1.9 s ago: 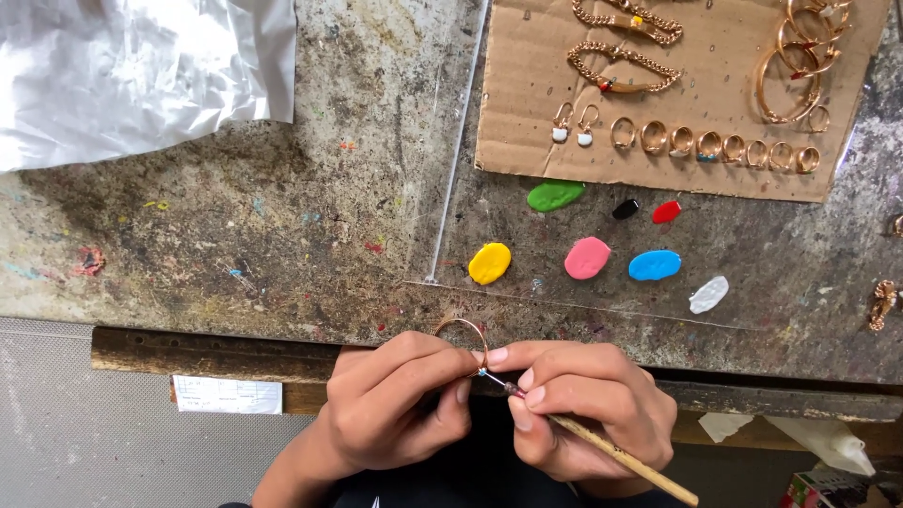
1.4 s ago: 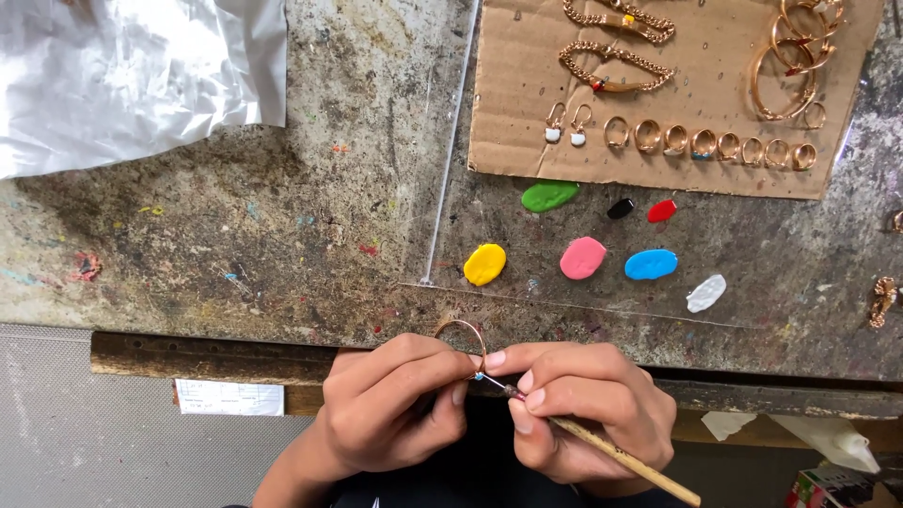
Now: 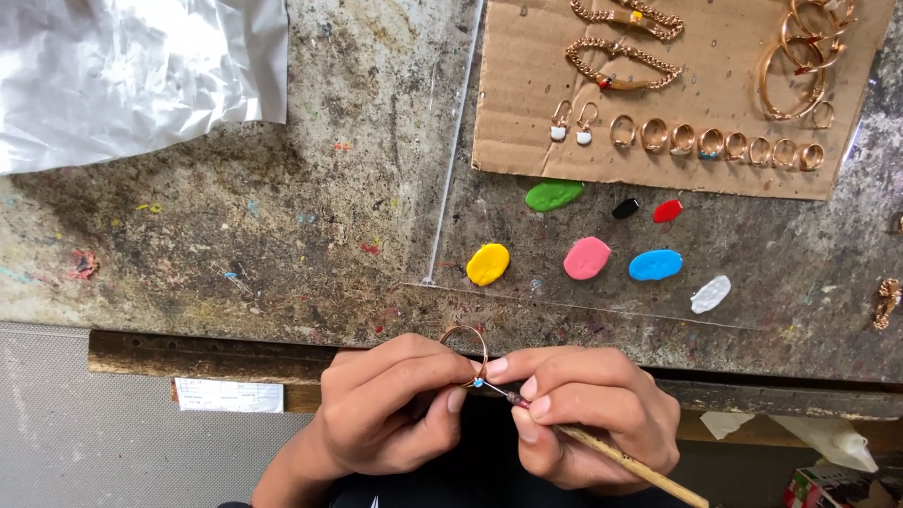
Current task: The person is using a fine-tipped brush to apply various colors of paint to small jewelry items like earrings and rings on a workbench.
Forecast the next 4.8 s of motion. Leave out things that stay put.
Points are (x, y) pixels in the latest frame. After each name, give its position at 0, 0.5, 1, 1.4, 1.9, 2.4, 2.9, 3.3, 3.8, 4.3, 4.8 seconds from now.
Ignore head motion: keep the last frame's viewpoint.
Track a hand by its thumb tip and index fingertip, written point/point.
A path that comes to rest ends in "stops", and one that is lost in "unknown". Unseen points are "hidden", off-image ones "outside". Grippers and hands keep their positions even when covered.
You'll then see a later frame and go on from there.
fine-tipped wooden brush: (598, 444) (596, 445) (593, 444) (592, 445) (597, 456) (568, 450) (564, 444) (566, 445) (568, 446) (578, 460) (563, 443)
gold bangle with blue-painted charm: (463, 353) (461, 354) (460, 353) (459, 355) (459, 357) (449, 348) (449, 347) (450, 346) (451, 346) (453, 355) (459, 386)
left hand: (458, 384)/(472, 369) (457, 385)/(469, 370) (455, 386)/(466, 370) (454, 385)/(465, 369) (454, 388)/(466, 369) (455, 377)/(468, 353) (456, 376)/(469, 352) (456, 378)/(469, 352) (459, 378)/(471, 354) (452, 385)/(463, 367) (448, 408)/(463, 398)
right hand: (525, 410)/(537, 408) (522, 408)/(535, 403) (520, 408)/(535, 408) (520, 409)/(534, 406) (527, 421)/(543, 415) (502, 404)/(526, 406) (500, 401)/(523, 402) (503, 402)/(525, 402) (505, 401)/(528, 404) (518, 423)/(541, 420) (503, 410)/(515, 406)

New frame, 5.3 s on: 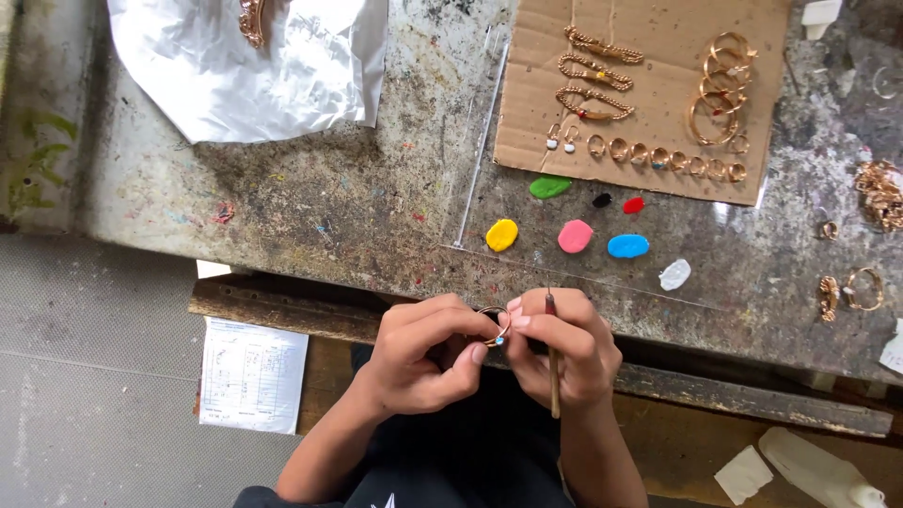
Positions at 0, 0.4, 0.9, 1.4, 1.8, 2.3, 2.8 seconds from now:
fine-tipped wooden brush: (553, 353) (571, 371) (609, 382) (656, 364) (664, 355) (675, 437) (694, 430)
gold bangle with blue-painted charm: (492, 327) (510, 354) (555, 406) (606, 386) (613, 376) (601, 441) (657, 219)
left hand: (484, 342)/(494, 334) (468, 403)/(514, 363) (492, 499)/(542, 394) (498, 372)/(540, 356) (515, 359)/(517, 313) (598, 404)/(588, 401) (647, 188)/(635, 200)
right hand: (508, 323)/(524, 324) (522, 334)/(540, 338) (556, 388)/(568, 355) (598, 357)/(621, 348) (608, 354)/(629, 339) (599, 410)/(645, 410) (646, 396)/(671, 400)

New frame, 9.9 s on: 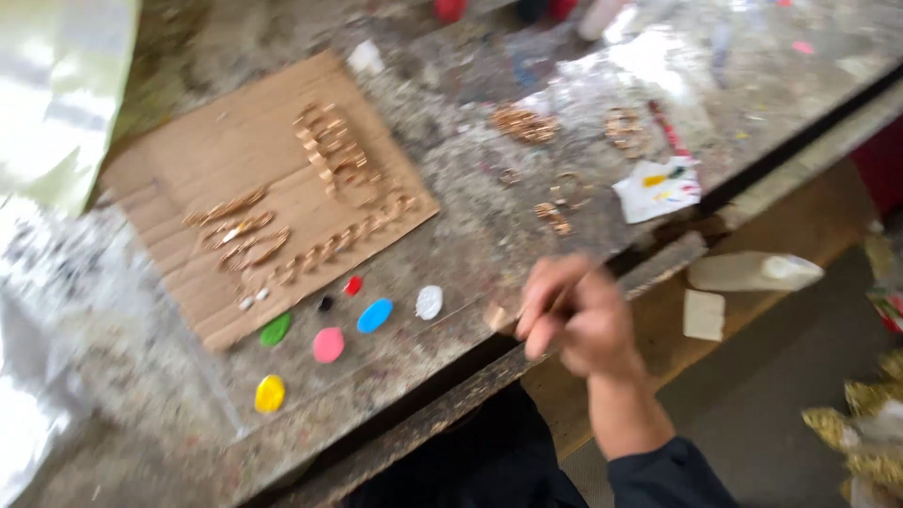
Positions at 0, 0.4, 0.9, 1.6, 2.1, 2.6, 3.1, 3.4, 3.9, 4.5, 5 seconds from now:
fine-tipped wooden brush: hidden hidden (407, 439) (412, 419) (319, 411) (306, 402) (323, 407) (340, 462) stops
gold bangle with ornate charm: hidden (377, 473) (361, 462) (333, 467) (299, 488) (296, 484) (298, 476) (300, 474) stops
right hand: (533, 337)/(542, 295) (389, 502)/(385, 447) (379, 468)/(377, 449) (418, 421)/(430, 425) (286, 416)/(284, 409) (279, 402)/(284, 399) (290, 412)/(308, 400) (312, 472)/(314, 473) (313, 472)/(323, 466) (311, 477)/(320, 469) (310, 479)/(319, 472)

